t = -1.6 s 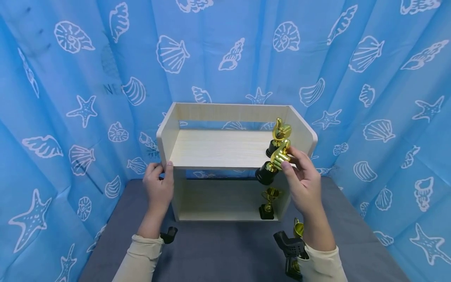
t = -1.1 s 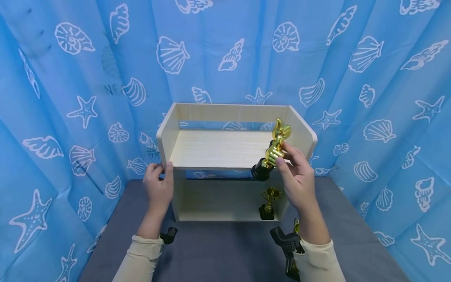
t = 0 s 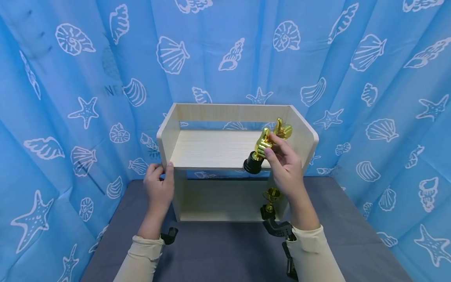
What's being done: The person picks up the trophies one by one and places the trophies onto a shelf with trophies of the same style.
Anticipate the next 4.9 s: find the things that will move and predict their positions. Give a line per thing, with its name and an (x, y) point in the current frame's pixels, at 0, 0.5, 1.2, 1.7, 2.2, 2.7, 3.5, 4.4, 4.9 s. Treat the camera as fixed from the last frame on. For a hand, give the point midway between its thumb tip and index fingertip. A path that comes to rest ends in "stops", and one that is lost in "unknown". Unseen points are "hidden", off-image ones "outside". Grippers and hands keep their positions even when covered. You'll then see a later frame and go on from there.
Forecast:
gold thumbs-up trophy with black base: (259, 152) (253, 150) (247, 148) (243, 147) (242, 146) (241, 144) (239, 143) stops
right hand: (273, 143) (267, 140) (259, 137) (253, 135) (251, 134) (251, 132) stops

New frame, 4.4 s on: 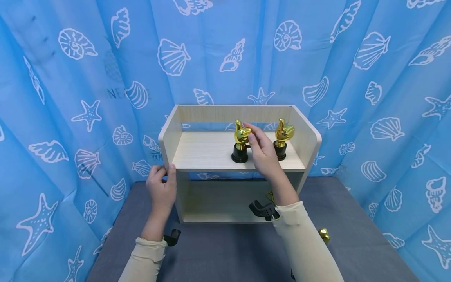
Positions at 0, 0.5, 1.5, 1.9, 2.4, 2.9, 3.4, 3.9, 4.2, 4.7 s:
right hand: (251, 129) (252, 129) (259, 132) (262, 137) (267, 149) (274, 161) (277, 168) (282, 177) (289, 180) (297, 188)

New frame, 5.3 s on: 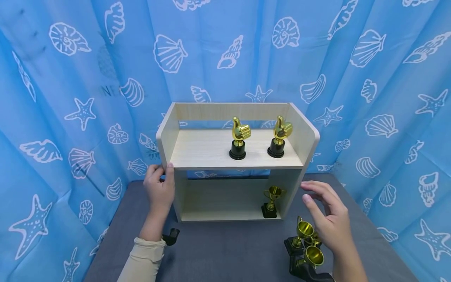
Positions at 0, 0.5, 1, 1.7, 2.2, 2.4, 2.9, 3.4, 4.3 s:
right hand: (308, 192) (319, 199) (325, 204) (326, 210) (329, 212) (328, 213) (329, 213) (330, 214) (327, 221)

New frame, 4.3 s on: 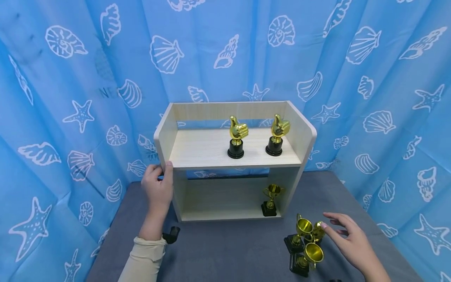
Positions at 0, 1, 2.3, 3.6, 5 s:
right hand: (325, 218) (324, 222) (321, 224) stops

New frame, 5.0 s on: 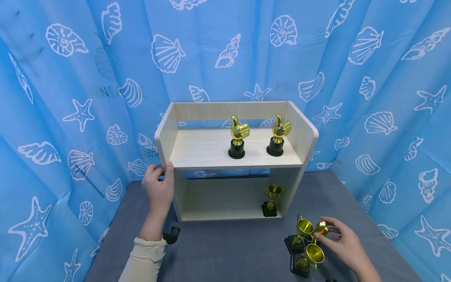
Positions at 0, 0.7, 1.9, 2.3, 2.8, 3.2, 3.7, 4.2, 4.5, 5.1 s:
gold thumbs-up trophy with black base: (319, 230) (321, 228) (323, 223) (323, 223) (324, 222) (324, 221) (326, 219) (327, 217) stops
right hand: (321, 225) (324, 221) (326, 215) (325, 215) (328, 214) (328, 212) (329, 210) (332, 208) (333, 207) (335, 205)

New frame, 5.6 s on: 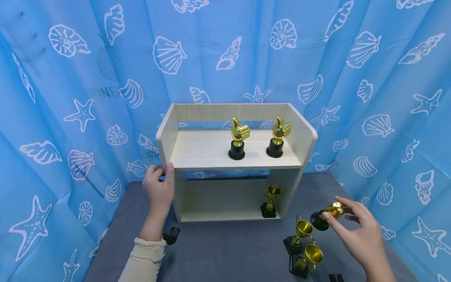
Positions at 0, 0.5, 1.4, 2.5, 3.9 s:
gold thumbs-up trophy with black base: (328, 215) (325, 215) (320, 212) (314, 211) (303, 213)
right hand: (334, 205) (332, 204) (328, 203) (321, 202) (308, 204)

